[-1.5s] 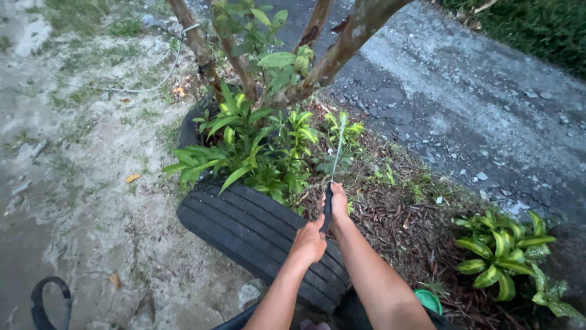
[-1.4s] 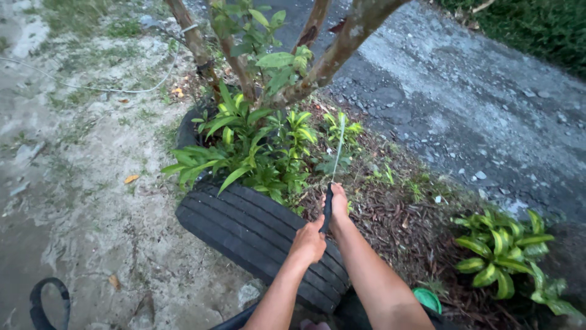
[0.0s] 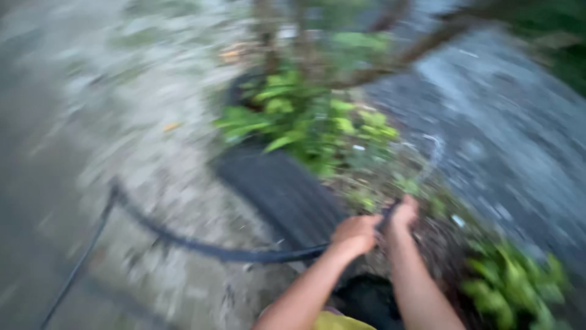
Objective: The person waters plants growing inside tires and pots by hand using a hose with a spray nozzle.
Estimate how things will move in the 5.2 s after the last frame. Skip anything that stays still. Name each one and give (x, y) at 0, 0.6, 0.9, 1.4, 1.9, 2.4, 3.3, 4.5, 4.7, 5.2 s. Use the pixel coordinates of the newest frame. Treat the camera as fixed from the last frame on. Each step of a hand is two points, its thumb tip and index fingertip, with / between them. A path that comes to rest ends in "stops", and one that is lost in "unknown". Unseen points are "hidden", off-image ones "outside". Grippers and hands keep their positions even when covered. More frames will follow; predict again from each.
black garden hose: (385, 222) (352, 213) (351, 230) (346, 274) outside outside outside outside outside outside
left hand: (371, 233)/(381, 217) (337, 221)/(348, 207) (336, 232)/(349, 220) (327, 277)/(346, 267) outside outside outside outside outside outside
right hand: (408, 191)/(401, 195) (380, 199)/(383, 197) (383, 220)/(385, 218) (386, 269)/(392, 270) outside outside outside outside outside outside

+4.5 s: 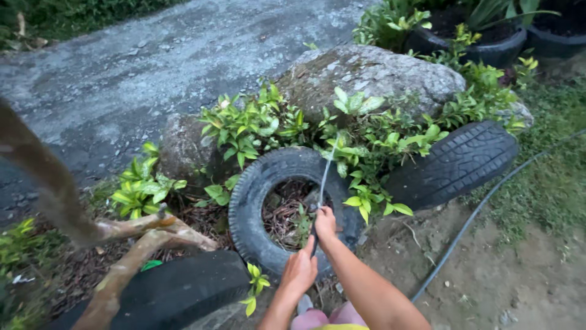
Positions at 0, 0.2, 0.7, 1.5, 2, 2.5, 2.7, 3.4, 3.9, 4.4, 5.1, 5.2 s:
black garden hose: (313, 242) (299, 236) (287, 221) (291, 199) (295, 195) (274, 198) (256, 188) (264, 201) (263, 198) (265, 188) (286, 189) (286, 183)
left hand: (315, 260)/(310, 238) (301, 257)/(295, 235) (291, 243)/(284, 226) (298, 218)/(291, 201) (302, 212)/(294, 193) (289, 217)/(276, 200) (275, 213)/(261, 195) (276, 223)/(266, 205) (278, 220)/(267, 203) (280, 214)/(269, 196) (294, 209)/(286, 192) (297, 208)/(287, 190)
right hand: (318, 208)/(317, 206) (301, 206)/(299, 205) (287, 198)/(284, 199) (287, 180)/(284, 181) (290, 176)/(288, 177) (265, 181)/(262, 181) (248, 170)/(246, 170) (257, 187)/(255, 195) (258, 184)/(257, 188) (260, 172)/(257, 173) (281, 171)/(278, 173) (282, 166)/(279, 167)

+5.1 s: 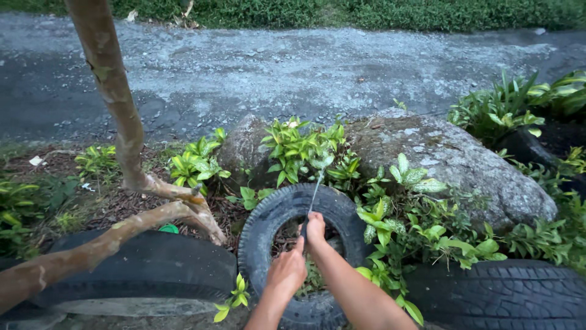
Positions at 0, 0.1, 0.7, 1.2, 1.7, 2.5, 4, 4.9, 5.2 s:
black garden hose: (304, 231) (307, 226) (281, 223) (272, 224) (268, 220) (274, 225) (293, 220) (286, 230) (281, 223)
left hand: (298, 256)/(300, 234) (301, 256)/(301, 234) (279, 253)/(278, 230) (268, 250)/(266, 225) (268, 247)/(263, 221) (271, 250)/(268, 228) (286, 249)/(288, 228) (282, 256)/(281, 233) (281, 250)/(278, 232)
right hand: (311, 211)/(307, 211) (314, 207)/(311, 207) (285, 204)/(282, 205) (276, 208)/(273, 209) (272, 203)/(267, 208) (277, 208)/(274, 212) (298, 204)/(295, 205) (290, 211)/(285, 211) (284, 205)/(280, 208)

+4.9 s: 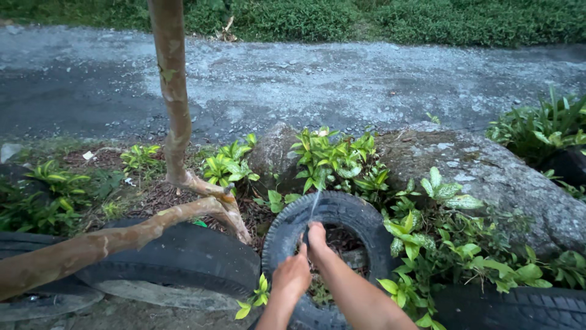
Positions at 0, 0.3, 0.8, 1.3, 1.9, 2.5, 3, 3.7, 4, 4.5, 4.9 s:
black garden hose: (305, 238) (301, 232) (299, 238) (301, 240) (300, 229) (301, 213) (299, 212) (314, 231) (316, 235) (317, 237) (325, 236)
left hand: (301, 264)/(300, 241) (299, 257)/(297, 240) (299, 260)/(295, 243) (299, 260)/(295, 242) (299, 255)/(296, 235) (300, 245)/(295, 221) (297, 244)/(295, 224) (306, 255)/(307, 237) (309, 263)/(309, 242) (308, 262)/(310, 243) (315, 265)/(318, 243)
right hand: (309, 220)/(305, 221) (304, 214)/(300, 217) (301, 219)/(296, 226) (303, 224)/(297, 232) (304, 211)/(301, 214) (305, 196)/(300, 205) (305, 194)/(301, 198) (319, 213)/(316, 213) (323, 217)/(320, 219) (326, 217)/(323, 217) (334, 216)/(329, 219)

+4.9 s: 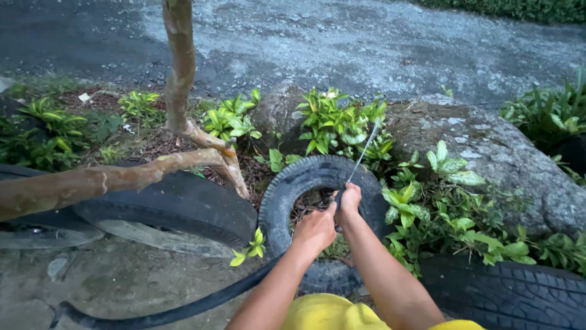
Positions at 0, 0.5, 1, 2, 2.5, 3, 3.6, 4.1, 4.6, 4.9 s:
black garden hose: (338, 199) (300, 172) (298, 180) (302, 184) (306, 187) (319, 187) (318, 177) (319, 177) (333, 205) (334, 210)
left hand: (327, 222)/(332, 203) (291, 198)/(294, 180) (291, 204)/(292, 188) (297, 204)/(297, 190) (301, 205)/(301, 189) (312, 206)/(316, 190) (309, 202)/(312, 178) (307, 204)/(313, 186) (320, 227)/(325, 214) (320, 228)/(326, 213)
right hand: (348, 183)/(342, 185) (307, 153)/(300, 162) (303, 165)/(297, 172) (308, 168)/(302, 173) (313, 172)/(307, 176) (326, 172)/(322, 173) (326, 157)/(320, 164) (327, 163)/(323, 165) (343, 194)/(339, 193) (345, 196)/(342, 196)

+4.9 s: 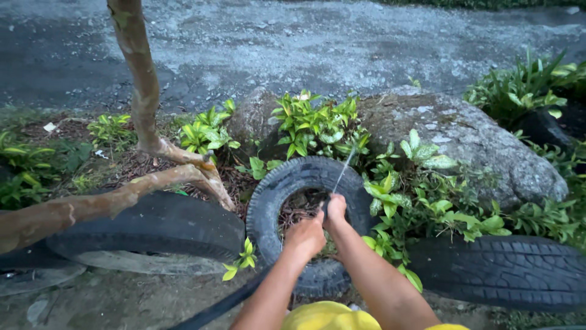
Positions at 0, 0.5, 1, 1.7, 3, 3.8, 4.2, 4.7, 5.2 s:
black garden hose: (325, 208) (314, 193) (305, 186) (308, 205) (297, 195) (289, 203) (288, 204) (296, 202) (299, 194)
left hand: (316, 229)/(318, 213) (309, 221)/(309, 200) (301, 207)/(299, 197) (306, 221)/(303, 208) (300, 217)/(290, 192) (291, 223)/(282, 203) (290, 225)/(280, 204) (296, 222)/(291, 206) (299, 218)/(296, 201)
right hand: (332, 193)/(329, 194) (320, 177)/(318, 178) (310, 169)/(305, 173) (309, 186)/(302, 194) (300, 174)/(295, 179) (291, 186)/(285, 192) (290, 187)/(284, 193) (297, 186)/(292, 190) (303, 175)/(301, 176)

